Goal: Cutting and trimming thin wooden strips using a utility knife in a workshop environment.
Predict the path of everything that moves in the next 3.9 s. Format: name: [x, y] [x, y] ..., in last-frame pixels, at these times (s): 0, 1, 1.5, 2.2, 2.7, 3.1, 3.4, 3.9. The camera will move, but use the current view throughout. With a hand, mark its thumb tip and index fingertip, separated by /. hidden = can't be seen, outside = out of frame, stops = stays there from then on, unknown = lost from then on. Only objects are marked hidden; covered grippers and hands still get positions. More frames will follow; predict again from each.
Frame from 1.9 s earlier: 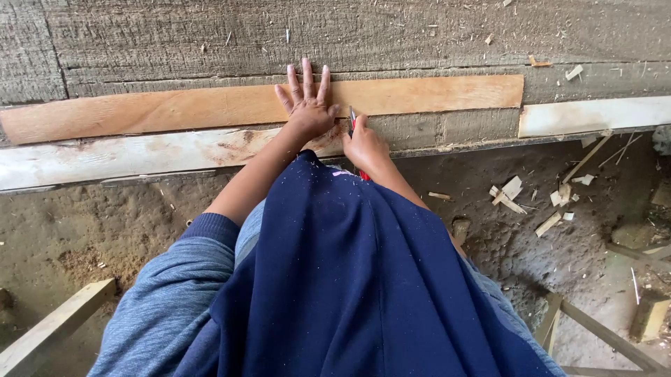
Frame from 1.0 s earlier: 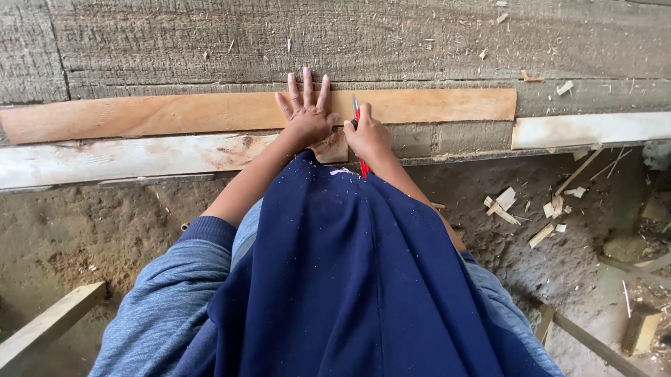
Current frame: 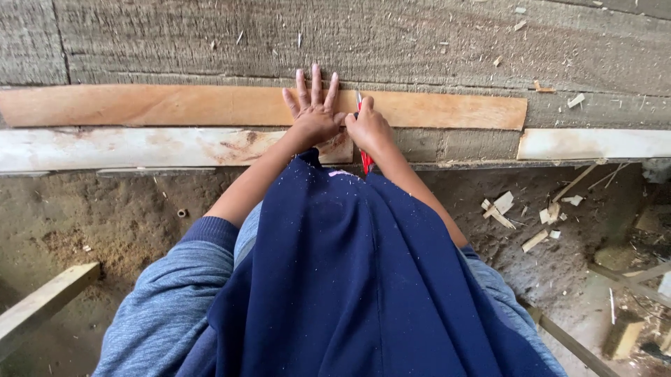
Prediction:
left hand: [344, 113]/[331, 76] [345, 111]/[335, 76] [344, 114]/[334, 79] [343, 107]/[332, 70] [344, 100]/[330, 65] stops
right hand: [354, 115]/[367, 110] [353, 126]/[365, 122] [351, 129]/[363, 125] [351, 121]/[362, 117] [353, 117]/[368, 108] [354, 119]/[367, 114] [354, 123]/[369, 116] [354, 131]/[368, 125]

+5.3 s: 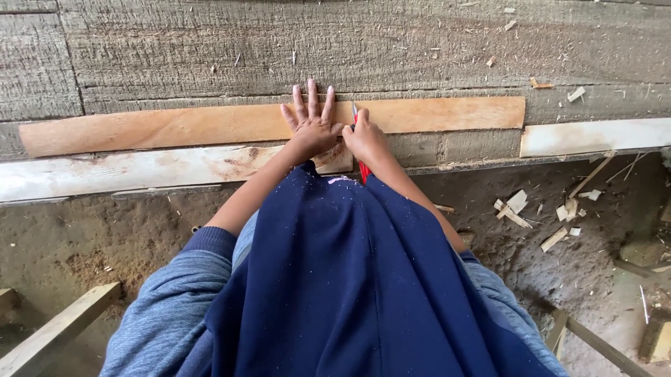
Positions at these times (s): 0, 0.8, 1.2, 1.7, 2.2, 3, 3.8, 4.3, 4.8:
red utility knife: [359, 141] [358, 152] [356, 151] [355, 144] [360, 143] [364, 164] [384, 101] [376, 89] [391, 89]
long tan wooden strip: [273, 121] [273, 121] [273, 121] [273, 121] [273, 121] [273, 121] [263, 115] [170, 115] [163, 123]
medium tan wooden strip piece: hidden hidden hidden hidden hidden hidden hidden [474, 113] [420, 81]
left hand: [341, 122]/[329, 89] [340, 122]/[335, 88] [340, 120]/[335, 88] [342, 132]/[334, 94] [342, 130]/[334, 94] [343, 130]/[335, 93] [347, 105]/[342, 103] [325, 87]/[329, 82] [332, 102]/[332, 73]
right hand: [347, 129]/[358, 122] [349, 145]/[361, 138] [351, 161]/[363, 155] [346, 134]/[358, 128] [347, 129]/[358, 122] [358, 171]/[367, 162] [376, 115]/[387, 98] [375, 95]/[381, 81] [390, 97]/[398, 80]

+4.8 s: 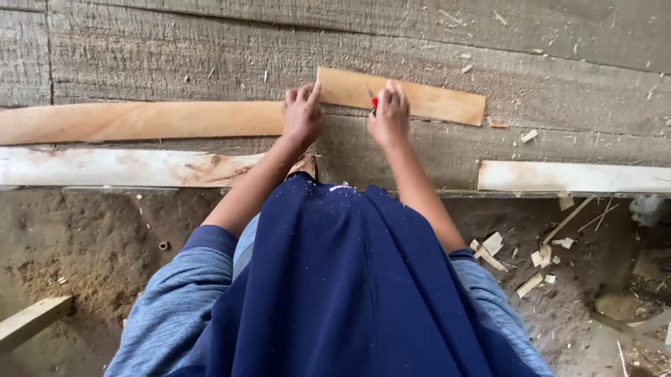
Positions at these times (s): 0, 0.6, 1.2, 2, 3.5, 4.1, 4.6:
red utility knife: [374, 103] [366, 109] [393, 115] [396, 127] [399, 155] [397, 151] [335, 123]
long tan wooden strip: [147, 119] [160, 122] stops
medium tan wooden strip piece: [402, 97] [392, 106] [405, 137] [397, 148] [384, 169] [377, 167] [399, 177]
left hand: [318, 112]/[319, 85] [307, 102]/[305, 82] [306, 131]/[302, 102] [311, 145]/[315, 122] [345, 171]/[349, 146] [345, 169]/[349, 149] [291, 151]/[293, 129]
right hand: [374, 111]/[381, 95] [363, 120]/[371, 99] [385, 127]/[390, 109] [388, 141]/[398, 125] [400, 167]/[407, 151] [399, 165]/[404, 147] [332, 136]/[332, 116]

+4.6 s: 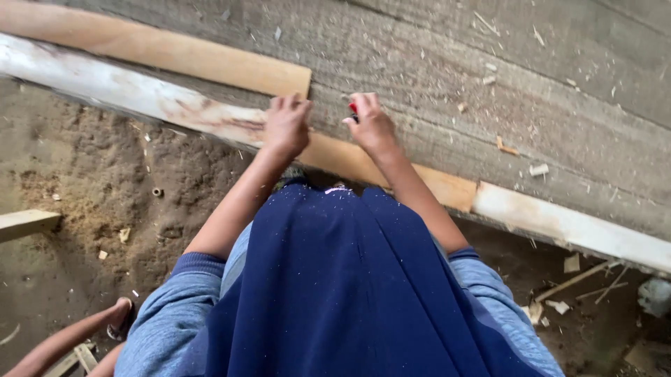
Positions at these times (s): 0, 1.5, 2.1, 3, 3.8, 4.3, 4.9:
red utility knife: [353, 110] [523, 75] [547, 29] outside outside outside outside
long tan wooden strip: [147, 45] outside outside outside outside outside outside
left hand: [302, 127]/[309, 105] [385, 28]/outside outside outside outside outside outside
right hand: [347, 123]/[353, 102] [524, 48]/[536, 50] [529, 24]/[548, 19] outside outside outside outside

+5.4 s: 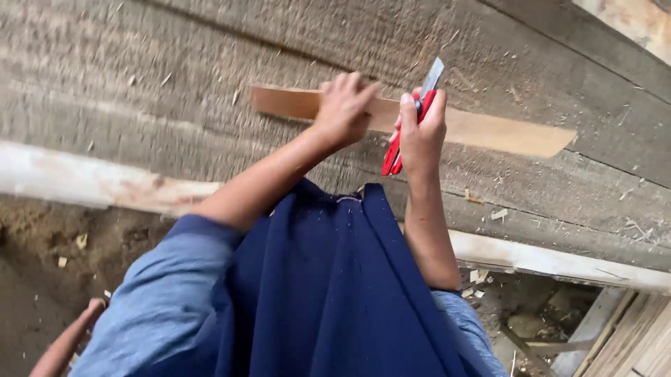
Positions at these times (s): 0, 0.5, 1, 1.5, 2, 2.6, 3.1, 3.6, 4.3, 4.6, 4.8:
red utility knife: [413, 117] [359, 156] [337, 135] [338, 136] [336, 152] [336, 159] [334, 135] [335, 145] [337, 172] [336, 140] [334, 141]
long tan wooden strip: [409, 117] [404, 122] [394, 115] stops
left hand: [362, 112]/[379, 85] [323, 125]/[317, 85] [318, 116]/[312, 75] [323, 110]/[314, 77] [319, 109]/[312, 74] [314, 110]/[308, 74] [319, 111]/[314, 79] [321, 109]/[313, 73] [318, 111]/[312, 76] [320, 117]/[314, 84] [320, 115]/[313, 84]
right hand: [406, 98]/[414, 95] [353, 129]/[359, 130] [330, 112]/[339, 107] [328, 110]/[344, 99] [326, 128]/[339, 121] [329, 136]/[335, 132] [329, 107]/[338, 104] [323, 114]/[336, 118] [329, 150]/[343, 138] [330, 117]/[342, 115] [328, 113]/[339, 110]

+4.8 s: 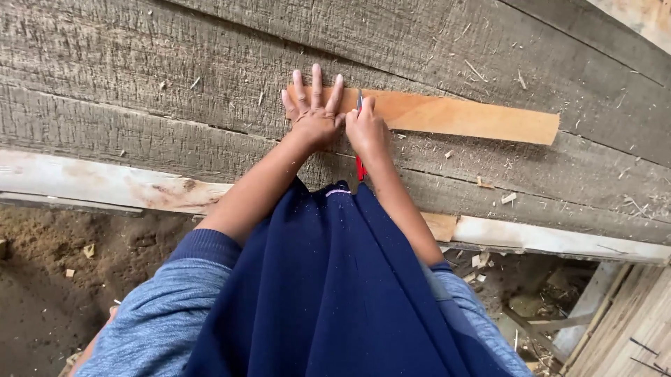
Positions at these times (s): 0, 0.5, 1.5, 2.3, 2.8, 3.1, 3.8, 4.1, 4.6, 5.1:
red utility knife: [360, 136] [362, 144] [375, 154] [375, 154] [379, 139] [419, 149] [433, 152] [456, 150] [450, 135] [427, 145]
long tan wooden strip: [424, 113] [424, 113] [436, 116] [523, 116] [480, 117] [481, 121] [445, 82] [372, 88] [424, 142] [455, 137]
short tan wooden piece: hidden hidden hidden [477, 188] [457, 216] [460, 243] stops
left hand: [344, 111]/[337, 78] [344, 109]/[337, 74] [349, 112]/[354, 92] [352, 88]/[348, 89] [346, 92]/[358, 81] [382, 105]/[393, 71] [402, 145]/[403, 130] [371, 96]/[363, 92] [362, 121]/[380, 97] [382, 129]/[398, 113]
right hand: [356, 109]/[365, 105] [353, 117]/[368, 113] [385, 122]/[396, 107] [382, 90]/[395, 91] [385, 149]/[387, 139] [414, 160]/[428, 148] [415, 152]/[427, 144] [443, 152]/[455, 141] [434, 135]/[450, 126] [418, 139]/[430, 134]

